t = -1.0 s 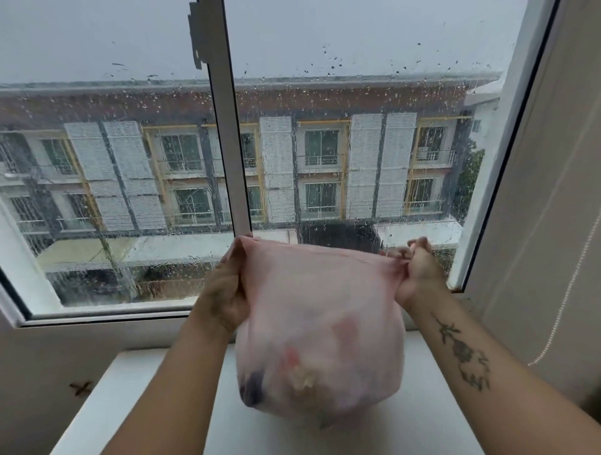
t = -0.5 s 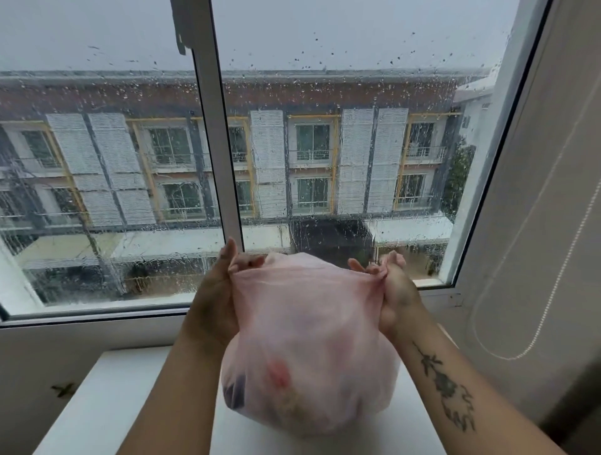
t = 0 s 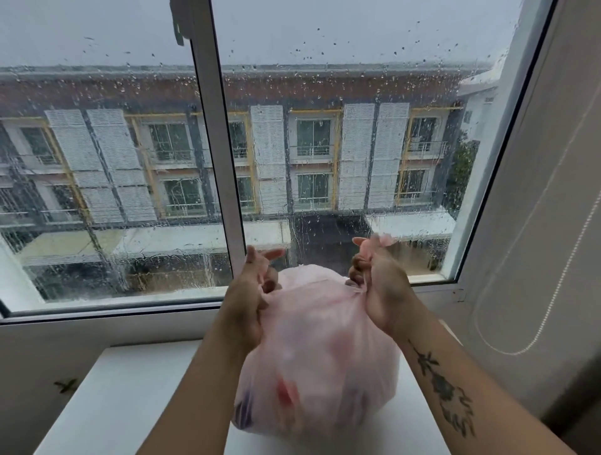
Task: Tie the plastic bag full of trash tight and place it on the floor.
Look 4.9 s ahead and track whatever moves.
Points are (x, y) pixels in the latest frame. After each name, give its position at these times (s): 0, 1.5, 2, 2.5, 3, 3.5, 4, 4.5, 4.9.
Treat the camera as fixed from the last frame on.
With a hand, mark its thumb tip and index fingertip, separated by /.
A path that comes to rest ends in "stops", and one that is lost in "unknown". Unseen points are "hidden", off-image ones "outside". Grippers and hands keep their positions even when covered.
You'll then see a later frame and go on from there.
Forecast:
pink plastic trash bag: (316, 355) (314, 366) (314, 374) (311, 378) (317, 381) (314, 378) (320, 368) stops
left hand: (259, 246)/(284, 256) (261, 275)/(272, 273) (272, 281)/(275, 279) (293, 292)/(299, 283) (290, 283)/(295, 287) (278, 279)/(283, 297) (278, 271)/(278, 288) (310, 310)/(302, 286) (306, 288)/(302, 302)
right hand: (368, 235)/(353, 242) (321, 271)/(318, 286) (344, 275)/(323, 278) (320, 283)/(325, 286) (302, 287)/(295, 291) (307, 289)/(307, 290) (305, 291)/(303, 302) (304, 307)/(303, 324) (307, 316)/(308, 312)

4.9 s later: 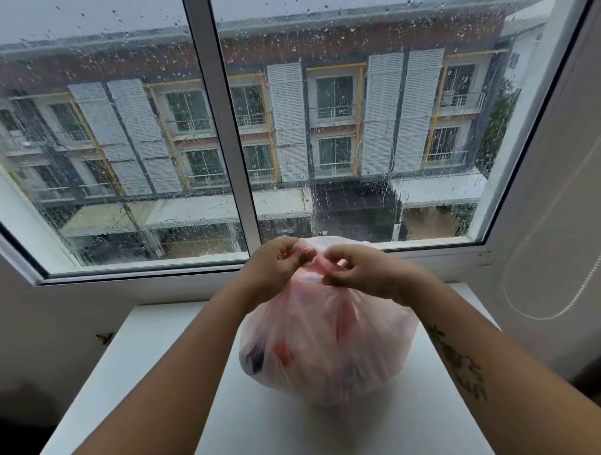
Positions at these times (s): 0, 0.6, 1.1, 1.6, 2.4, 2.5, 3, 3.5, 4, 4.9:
pink plastic trash bag: (327, 326) (323, 325) (326, 324) (323, 322) (320, 298) (319, 299) (311, 353) (321, 350) (508, 438) outside
left hand: (314, 250)/(310, 264) (318, 236)/(306, 263) (319, 230)/(311, 261) (305, 237)/(317, 249) (248, 240)/(253, 238) (249, 232)/(254, 231) (288, 286)/(279, 268) (303, 322)/(298, 309) (497, 388)/(471, 354) outside
right hand: (315, 277)/(317, 274) (334, 261)/(323, 241) (327, 279)/(327, 273) (334, 251)/(333, 257) (388, 245)/(389, 251) (383, 239)/(385, 239) (300, 327)/(316, 273) (345, 329)/(377, 303) (556, 415)/(563, 379) outside

